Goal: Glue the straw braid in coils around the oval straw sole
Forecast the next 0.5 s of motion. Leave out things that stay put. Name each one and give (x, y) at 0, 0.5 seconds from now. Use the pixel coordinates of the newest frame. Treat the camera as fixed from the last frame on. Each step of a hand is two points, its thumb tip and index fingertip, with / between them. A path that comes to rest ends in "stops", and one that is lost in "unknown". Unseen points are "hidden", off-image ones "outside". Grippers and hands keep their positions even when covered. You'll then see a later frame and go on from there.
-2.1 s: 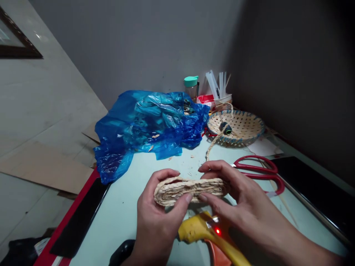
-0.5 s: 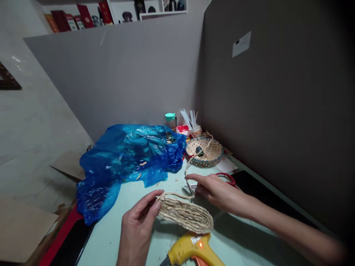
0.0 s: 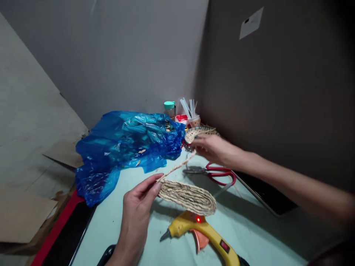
oval straw sole: (187, 197) (196, 209)
left hand: (163, 179)/(162, 174) (171, 183)/(169, 177)

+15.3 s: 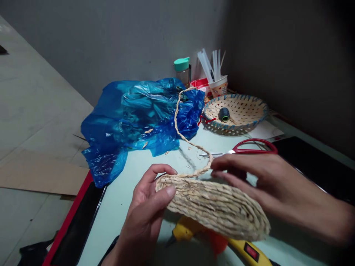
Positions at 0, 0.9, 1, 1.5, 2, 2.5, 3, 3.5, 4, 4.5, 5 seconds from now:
oval straw sole: (214, 205) (208, 220) (209, 219) (205, 216) (200, 209) (203, 200) (204, 191) (201, 196) (201, 197) (206, 206) (206, 198)
loose straw braid: (190, 143) (212, 141) (212, 141) (210, 138) (208, 137) (209, 136) (208, 125) (206, 129) (207, 132) stops
left hand: (177, 182)/(173, 173) (187, 187)/(184, 184) (187, 185)/(185, 182) (188, 185)/(184, 180) (186, 178)/(162, 149) (186, 180)/(162, 150) (123, 155)/(126, 166) (159, 167)/(167, 165) (164, 172)/(151, 134) (203, 218)/(206, 170) (204, 220)/(200, 161)
right hand: (217, 174)/(212, 178) (231, 186)/(234, 206) (231, 186)/(225, 201) (227, 190)/(212, 204) (217, 202)/(218, 208) (202, 218)/(214, 202) (209, 203)/(207, 183) (207, 211)/(206, 189) (207, 210)/(206, 190) (206, 216)/(205, 194) (211, 209)/(209, 188)

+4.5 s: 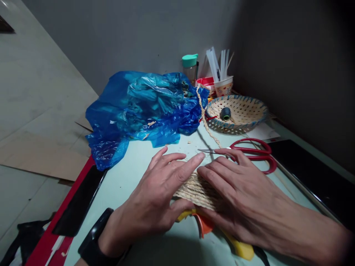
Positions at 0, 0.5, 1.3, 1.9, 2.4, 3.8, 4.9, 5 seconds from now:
oval straw sole: (200, 191) (200, 183) (203, 182) (208, 178) (202, 187) (184, 173) (189, 168) (190, 168)
loose straw braid: (207, 128) (208, 126) (209, 122) (212, 108) (210, 108) (202, 113) stops
left hand: (195, 202)/(203, 157) (196, 203)/(198, 148) (189, 194)/(200, 153) (154, 150)/(157, 145) (169, 160)/(172, 171) (186, 169)/(183, 167) (180, 170)/(177, 153) (178, 170)/(176, 156)
right hand: (198, 200)/(200, 181) (204, 194)/(204, 176) (210, 194)/(205, 176) (223, 187)/(206, 165) (222, 190)/(201, 171) (186, 181)/(177, 169) (189, 172)/(185, 165) (190, 171)/(185, 165)

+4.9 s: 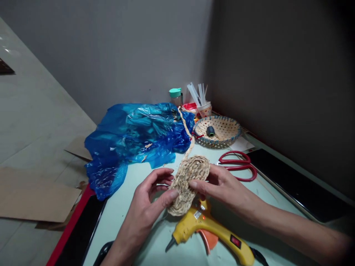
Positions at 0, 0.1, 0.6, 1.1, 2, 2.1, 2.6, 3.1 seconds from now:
oval straw sole: (187, 185) (188, 185) (183, 195) (193, 203) (206, 224) (209, 226) (228, 244) (226, 235)
loose straw braid: (190, 137) (190, 137) (200, 154) (212, 155) (207, 160) (205, 159) (198, 160) (197, 156)
left hand: (180, 187)/(176, 173) (179, 188)/(175, 175) (168, 188)/(174, 186) (176, 193)/(183, 192) (185, 201)/(194, 204) (186, 202)/(196, 206) (200, 215)/(209, 217) (195, 211)/(197, 192)
right hand: (188, 188)/(184, 182) (188, 187)/(183, 182) (201, 173)/(183, 169) (203, 169)/(197, 175) (199, 170)/(196, 181) (200, 170)/(196, 180) (192, 176)/(195, 187) (199, 179)/(202, 187)

